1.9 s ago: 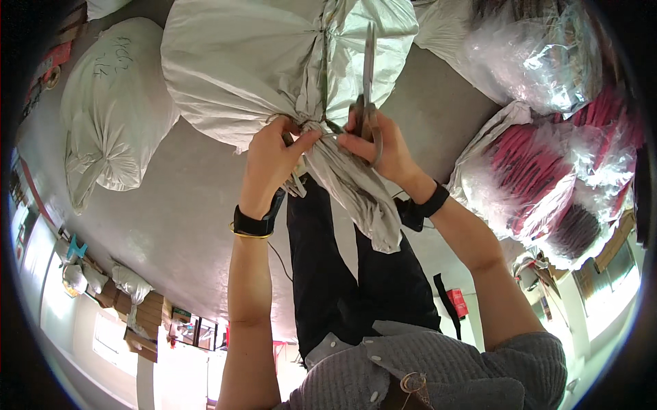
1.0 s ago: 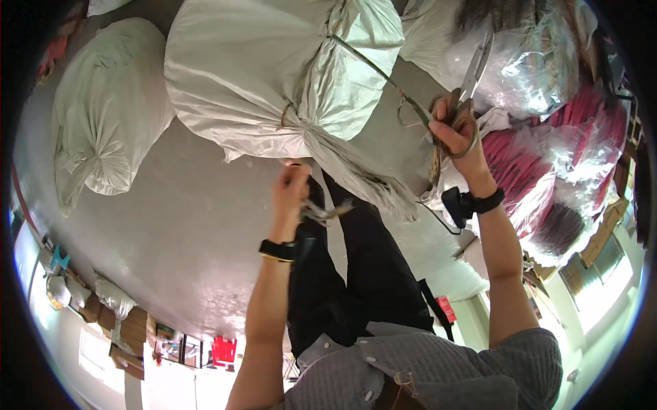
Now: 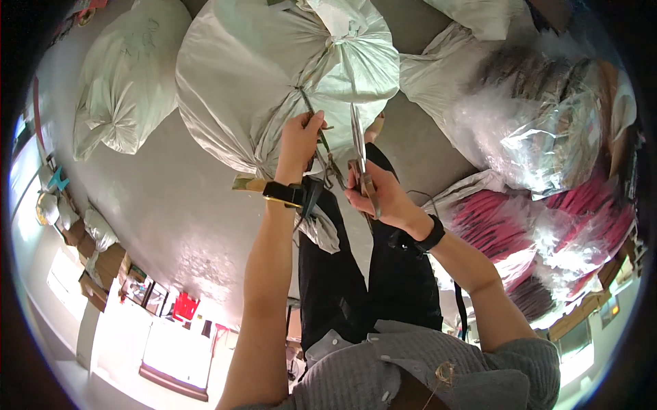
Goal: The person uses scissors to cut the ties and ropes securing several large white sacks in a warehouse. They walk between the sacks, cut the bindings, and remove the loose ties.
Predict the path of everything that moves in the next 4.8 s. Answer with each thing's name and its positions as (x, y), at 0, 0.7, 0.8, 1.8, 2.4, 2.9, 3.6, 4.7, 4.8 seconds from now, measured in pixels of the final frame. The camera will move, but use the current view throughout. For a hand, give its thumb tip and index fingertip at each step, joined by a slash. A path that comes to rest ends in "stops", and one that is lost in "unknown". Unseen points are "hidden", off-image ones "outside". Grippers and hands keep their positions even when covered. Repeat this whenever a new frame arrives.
large metal scissors: (361, 164) (333, 133) (333, 133) (322, 133) (313, 139) (307, 132) (322, 146) (395, 110) (423, 105)
camouflage fabric ties: (326, 154) (275, 145) (276, 144) (291, 156) (276, 153) (296, 165) (276, 154) (322, 45) (352, 44)
left hand: (318, 113)/(322, 126) (255, 96)/(262, 114) (253, 95)/(260, 113) (270, 116)/(276, 134) (251, 111)/(260, 133) (294, 143)/(295, 160) (249, 115)/(258, 138) (323, 6)/(321, 15) (362, 21)/(347, 31)
right hand: (350, 193)/(356, 181) (364, 131)/(335, 162) (363, 132)/(334, 162) (360, 142)/(321, 167) (310, 158)/(315, 175) (314, 145)/(305, 162) (316, 164)/(322, 170) (399, 124)/(385, 131) (420, 112)/(406, 118)

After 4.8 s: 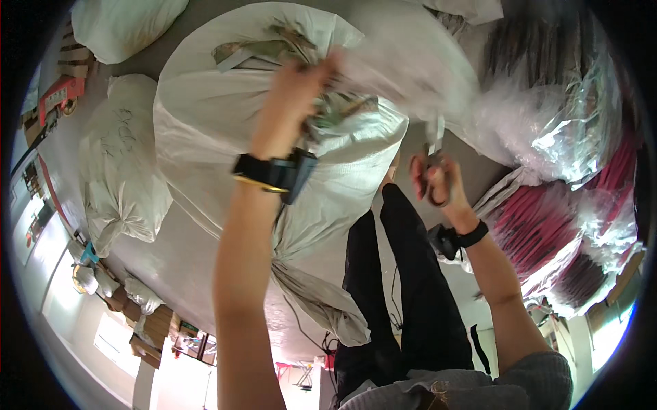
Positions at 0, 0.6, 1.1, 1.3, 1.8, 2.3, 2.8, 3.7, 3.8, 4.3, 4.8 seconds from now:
large metal scissors: (434, 150) (404, 65) (416, 76) (417, 78) (420, 63) (385, 89) (385, 82) (383, 84) (382, 86) (381, 102) (408, 100)
camouflage fabric ties: (323, 97) (293, 107) (321, 115) (299, 114) (321, 151) (313, 152) (305, 132) (311, 139) (315, 137) (349, 149) (322, 146)
left hand: (324, 64)/(312, 81) (302, 88)/(273, 91) (326, 81)/(332, 65) (302, 83)/(299, 72) (320, 128)/(322, 146) (301, 127)/(314, 146) (333, 123)/(331, 141) (314, 123)/(326, 141) (323, 122)/(335, 140) (330, 119)/(341, 130) (312, 131)/(320, 147)
right hand: (433, 166)/(418, 170) (401, 92)/(421, 84) (404, 103)/(422, 98) (409, 108)/(421, 100) (448, 108)/(424, 97) (397, 76)/(434, 109) (392, 74)/(440, 107) (393, 86)/(437, 102) (389, 92)/(428, 109) (387, 115)/(424, 116) (419, 123)/(421, 117)

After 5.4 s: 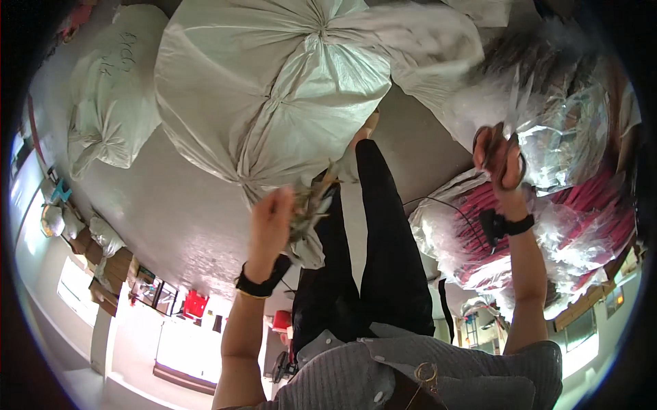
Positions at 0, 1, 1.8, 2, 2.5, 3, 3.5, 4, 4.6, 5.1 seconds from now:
large metal scissors: (507, 131) (388, 318) (387, 342) (391, 344) (395, 344) (431, 344) (446, 333) (457, 319) (449, 322) (452, 323)
camouflage fabric ties: (308, 205) (415, 304) (457, 336) (461, 342) (434, 354) (468, 334) (464, 329) (459, 310) (457, 315) (453, 316)
left hand: (286, 191)/(288, 208) (424, 302)/(430, 300) (469, 337)/(468, 335) (469, 343)/(468, 341) (437, 355)/(439, 353) (474, 334)/(474, 332) (468, 327)/(469, 326) (463, 308)/(464, 305) (457, 314)/(459, 309) (455, 313)/(455, 311)
right hand: (521, 144)/(478, 143) (387, 327)/(376, 314) (387, 347)/(387, 337) (390, 348)/(392, 339) (394, 347)/(396, 340) (431, 346)/(431, 340) (447, 333)/(445, 330) (454, 322)/(455, 320) (449, 324)/(449, 322) (453, 327)/(447, 324)

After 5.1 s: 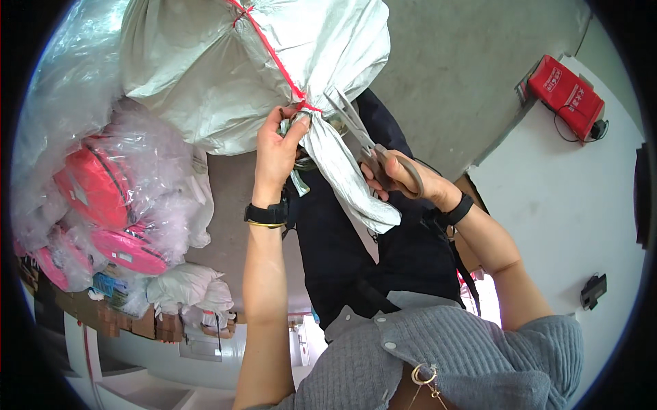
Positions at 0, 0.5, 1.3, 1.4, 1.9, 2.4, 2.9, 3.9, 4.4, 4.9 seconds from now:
large metal scissors: (370, 150) (363, 167) (348, 175) (347, 169) (346, 183) (395, 158) (391, 32) (298, 34) (304, 33) (295, 33)
camouflage fabric ties: (299, 159) (303, 156) (304, 138) (304, 137) (303, 137) (297, 137) (234, 114) (219, 121) (192, 111) (135, 105)
red fabric tie: (275, 59) (275, 59) (275, 59) (275, 59) (275, 59) (283, 44) (210, 49) (207, 18) (215, 15) outside
left hand: (306, 120)/(300, 119) (310, 124)/(301, 124) (319, 126)/(312, 132) (320, 127)/(313, 131) (320, 128)/(312, 130) (306, 86)/(300, 98) (174, 90)/(186, 81) (153, 115)/(163, 137) (136, 124)/(152, 119) (97, 115)/(114, 99)
right hand: (402, 163)/(371, 181) (383, 165)/(374, 196) (345, 179)/(334, 200) (339, 177)/(333, 195) (328, 189)/(327, 208) (386, 174)/(381, 179) (395, 56)/(404, 65) (308, 25)/(329, 65) (309, 20)/(336, 63) (305, 20)/(335, 66)

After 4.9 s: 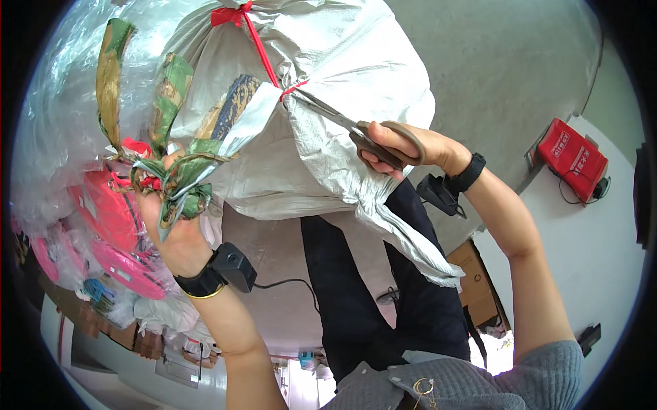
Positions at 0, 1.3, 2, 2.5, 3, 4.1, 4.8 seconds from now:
large metal scissors: (355, 128) (351, 40) (352, 48) (363, 60) outside (275, 18) outside
camouflage fabric ties: (180, 164) (256, 84) (271, 66) (277, 188) (276, 183) (238, 83) (249, 69)
red fabric tie: (265, 59) (247, 25) (246, 19) (228, 71) (251, 80) (260, 51) (270, 61)
left hand: (136, 163)/(156, 150) (244, 38)/(230, 40) (240, 18)/(234, 21) (213, 135)/(227, 147) (256, 142)/(257, 137) (231, 27)/(238, 25) (227, 14)/(238, 18)
right hand: (371, 123)/(384, 164) (359, 54)/(375, 80) (354, 60)/(374, 88) (367, 71)/(384, 98) (315, 18)/(332, 29) (256, 57)/(262, 47) (256, 27)/(279, 16)

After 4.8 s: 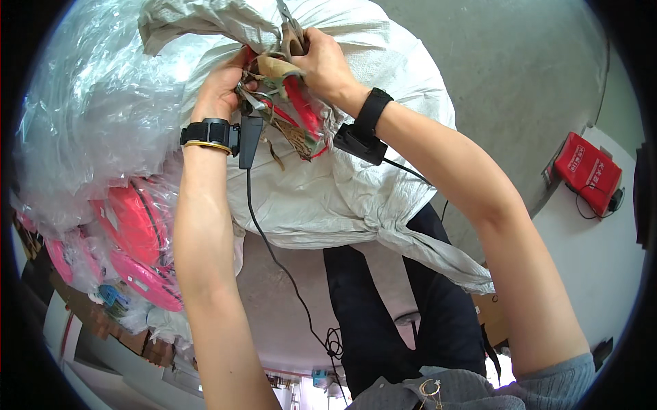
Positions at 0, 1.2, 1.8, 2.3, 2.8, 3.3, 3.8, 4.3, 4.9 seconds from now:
large metal scissors: (291, 29) (320, 42) (324, 50) (323, 48) (488, 113) (529, 208) (522, 256) (541, 257) (599, 183)
camouflage fabric ties: (272, 100) (254, 106) (258, 98) (236, 82) (210, 122) (274, 198) (208, 321) outside hidden
red fabric tie: (293, 94) (271, 83) (269, 78) (234, 86) (256, 64) (267, 117) (176, 229) outside hidden
left hand: (248, 45)/(259, 49) (252, 41)/(239, 47) (243, 59)/(248, 55) (206, 37)/(216, 45) (277, 147)/(275, 149) (287, 158)/(291, 158) (181, 304)/(181, 305) outside unknown
right hand: (277, 61)/(298, 49) (292, 56)/(295, 49) (290, 68)/(289, 55) (294, 70)/(296, 54) (472, 139)/(466, 127) (523, 217)/(522, 214) (520, 255)/(517, 263) (539, 256)/(532, 263) (598, 181)/(593, 189)

